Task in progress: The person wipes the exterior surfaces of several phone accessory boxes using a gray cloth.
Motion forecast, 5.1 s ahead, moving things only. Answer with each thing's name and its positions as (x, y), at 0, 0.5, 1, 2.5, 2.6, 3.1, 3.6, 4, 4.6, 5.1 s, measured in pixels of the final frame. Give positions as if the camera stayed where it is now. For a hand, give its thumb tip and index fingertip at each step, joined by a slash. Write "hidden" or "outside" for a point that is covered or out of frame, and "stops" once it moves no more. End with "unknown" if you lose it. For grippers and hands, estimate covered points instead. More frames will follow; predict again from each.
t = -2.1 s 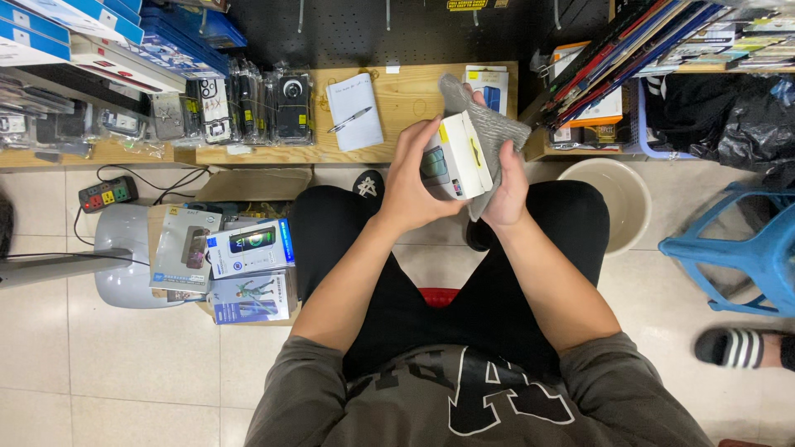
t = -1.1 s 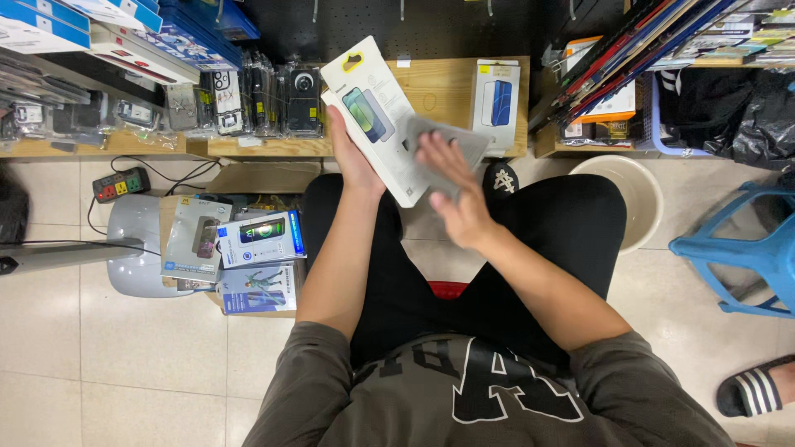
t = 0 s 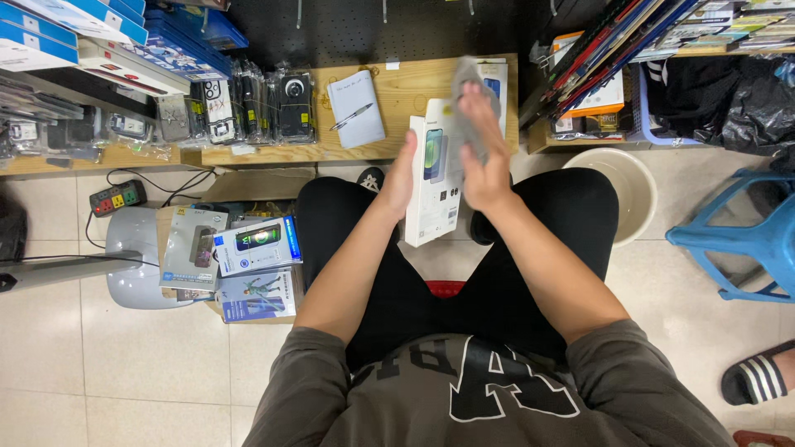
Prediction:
gray cloth: (465, 112) (476, 111) (428, 127) (445, 171) (456, 152) (436, 177) (484, 139) (508, 140) (455, 152) (481, 134)
white box with green phone picture: (434, 171) (430, 167) (423, 169) (372, 135) (386, 147) (346, 128) (419, 122) (433, 135) (383, 124) (370, 105)
left hand: (414, 131)/(438, 127) (398, 127)/(444, 126) (391, 120)/(429, 114) (358, 178)/(348, 120) (376, 188)/(360, 131) (364, 160)/(300, 122) (438, 147)/(368, 108) (443, 151)/(411, 121) (416, 133)/(336, 120) (413, 130)/(328, 106)
right hand: (470, 143)/(464, 101) (475, 124)/(468, 100) (413, 175)/(402, 136) (465, 150)/(436, 146) (468, 137)/(433, 134) (458, 161)/(445, 161) (502, 135)/(498, 140) (507, 196)/(499, 142) (463, 168)/(454, 164) (513, 116)/(507, 116)

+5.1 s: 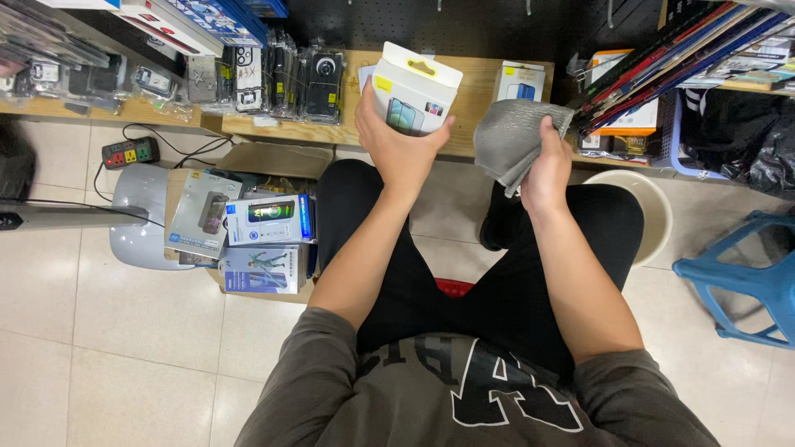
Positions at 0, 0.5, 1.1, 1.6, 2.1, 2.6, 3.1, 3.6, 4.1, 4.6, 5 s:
gray cloth: (514, 139) (526, 138) (527, 135) (516, 139) (490, 175) (556, 128) (604, 117) (610, 121) (615, 109) (549, 133) (507, 178)
white box with green phone picture: (414, 94) (433, 135) (447, 112) (411, 130) (449, 99) (437, 134) (438, 108) stops
white box with blue phone picture: (519, 87) (519, 87) (519, 87) (519, 87) (519, 87) (519, 87) (519, 87) (518, 95) (513, 95) (484, 134) (403, 182)
left hand: (450, 125)/(370, 89) (397, 99)/(449, 97) (415, 108)/(436, 109) (393, 132)/(453, 127) (426, 103)/(440, 107) (440, 123)/(424, 126) (452, 118)/(428, 94) (505, 133)/(495, 139) (490, 144)/(478, 140) (457, 197)/(452, 143) (396, 215)/(427, 144)
right hand: (550, 126)/(542, 125) (567, 115)/(555, 125) (565, 109)/(558, 122) (551, 114)/(537, 123) (497, 137)/(489, 146) (599, 99)/(580, 93) (658, 102)/(639, 100) (668, 109)/(649, 100) (662, 104)/(635, 93) (537, 142)/(546, 131) (539, 188)/(527, 168)

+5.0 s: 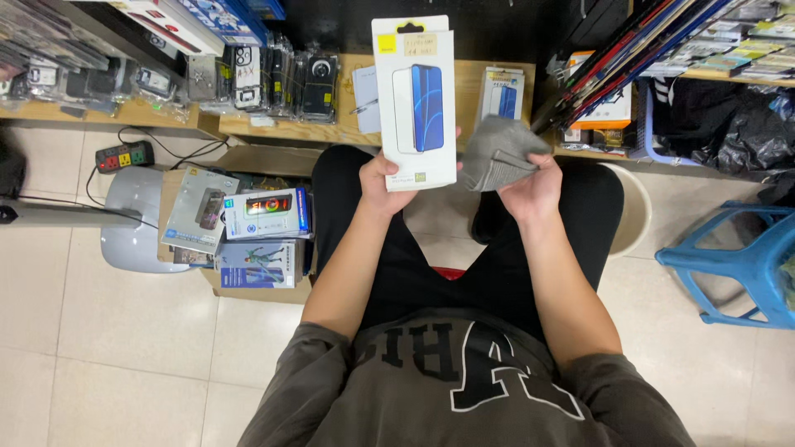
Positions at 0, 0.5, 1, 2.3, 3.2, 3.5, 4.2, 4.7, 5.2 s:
gray cloth: (499, 153) (504, 156) (495, 164) (481, 144) (525, 202) (491, 160) (463, 234) (460, 223) (466, 212)
white box with blue phone picture: (415, 104) (404, 122) (417, 128) (457, 220) (428, 171) (464, 236) (359, 171) (389, 196) (391, 193)
left hand: (399, 175)/(427, 108) (381, 138)/(418, 115) (385, 132)/(429, 120) (447, 181)/(487, 181) (405, 154)/(445, 145) (456, 218)/(478, 172) (315, 175)/(356, 136) (351, 178)/(396, 156) (345, 177)/(380, 158)
right hand: (529, 159)/(517, 143) (525, 149)/(514, 133) (522, 158)/(510, 152) (447, 192)/(459, 139) (560, 220)/(547, 198) (480, 236)/(474, 169) (486, 247)/(477, 231) (438, 284)/(438, 231) (448, 258)/(448, 217)

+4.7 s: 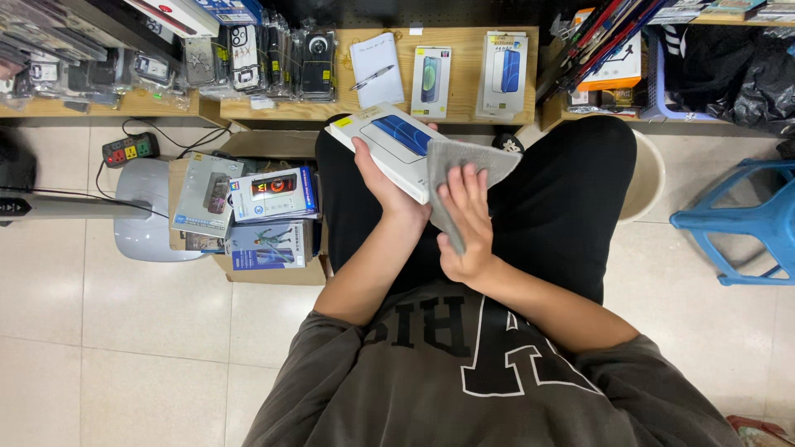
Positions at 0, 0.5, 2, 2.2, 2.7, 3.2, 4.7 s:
gray cloth: (465, 180) (471, 170) (456, 194) (476, 182) (478, 188) (468, 179) (532, 152)
white box with blue phone picture: (390, 149) (393, 151) (391, 151) (395, 151) (399, 155) (388, 153) (420, 138)
left hand: (352, 142)/(396, 119) (346, 143)/(380, 126) (335, 147)/(373, 126) (335, 147)/(374, 124) (336, 149)/(383, 128) (335, 153)/(375, 124) (396, 159)/(428, 111)
right hand: (444, 243)/(442, 190) (454, 219)/(452, 176) (451, 199)/(448, 180) (459, 185)/(461, 172) (464, 191)/(457, 182) (453, 219)/(449, 191) (554, 186)/(531, 124)

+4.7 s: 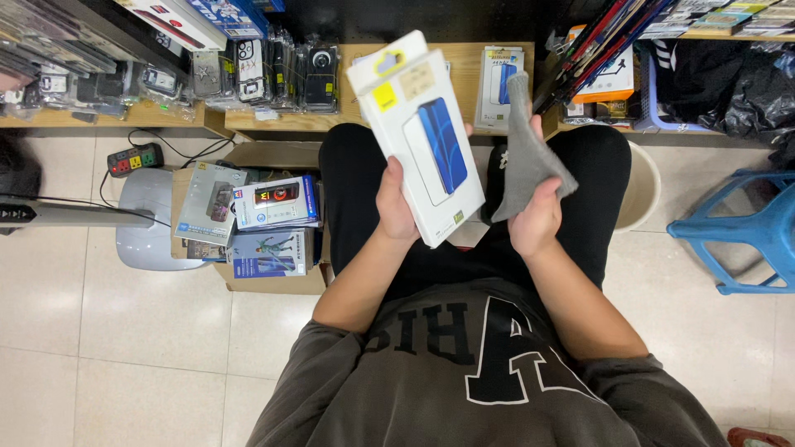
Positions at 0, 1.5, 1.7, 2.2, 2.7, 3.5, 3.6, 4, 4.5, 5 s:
gray cloth: (528, 155) (530, 183) (540, 184) (533, 182) (536, 152) (570, 134) (533, 112) (502, 146) (554, 156) (509, 136)
white box with blue phone picture: (420, 143) (476, 207) (481, 210) (471, 218) (465, 203) (459, 215) (455, 225) (434, 228) (440, 186) (455, 177)
left hand: (397, 163)/(428, 117) (464, 241)/(493, 156) (464, 263)/(502, 180) (455, 261)/(493, 185) (459, 223)/(486, 153) (439, 219)/(474, 163) (441, 219)/(478, 171) (422, 197)/(472, 175) (402, 149)/(473, 135) (424, 145)/(436, 125)
right hand: (549, 188)/(526, 129) (551, 267)/(513, 208) (544, 253)/(506, 211) (517, 234)/(495, 200) (538, 195)/(521, 166) (588, 154)/(557, 131) (535, 192)/(507, 145) (523, 206)/(487, 177) (585, 145)/(551, 144) (492, 199)/(488, 141)

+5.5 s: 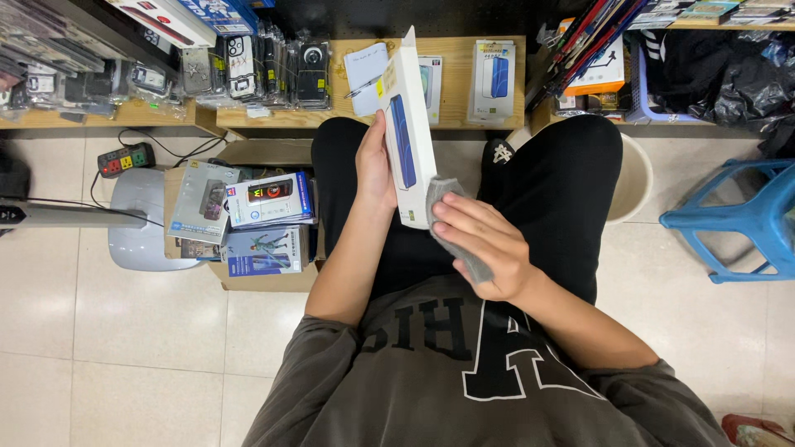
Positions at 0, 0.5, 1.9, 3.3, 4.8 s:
gray cloth: (452, 223) (501, 96) (507, 172) (508, 173) (428, 204)
white box with blue phone picture: (409, 134) (456, 164) (425, 137) (411, 137) (414, 138)
left hand: (382, 119)/(400, 122) (425, 135)/(442, 119) (437, 155)/(407, 94) (430, 138)/(378, 95) (371, 130)/(429, 114)
right hand: (455, 265)/(437, 230) (498, 144)/(486, 95) (538, 181)/(515, 162) (552, 181)/(523, 172) (406, 269)/(384, 224)

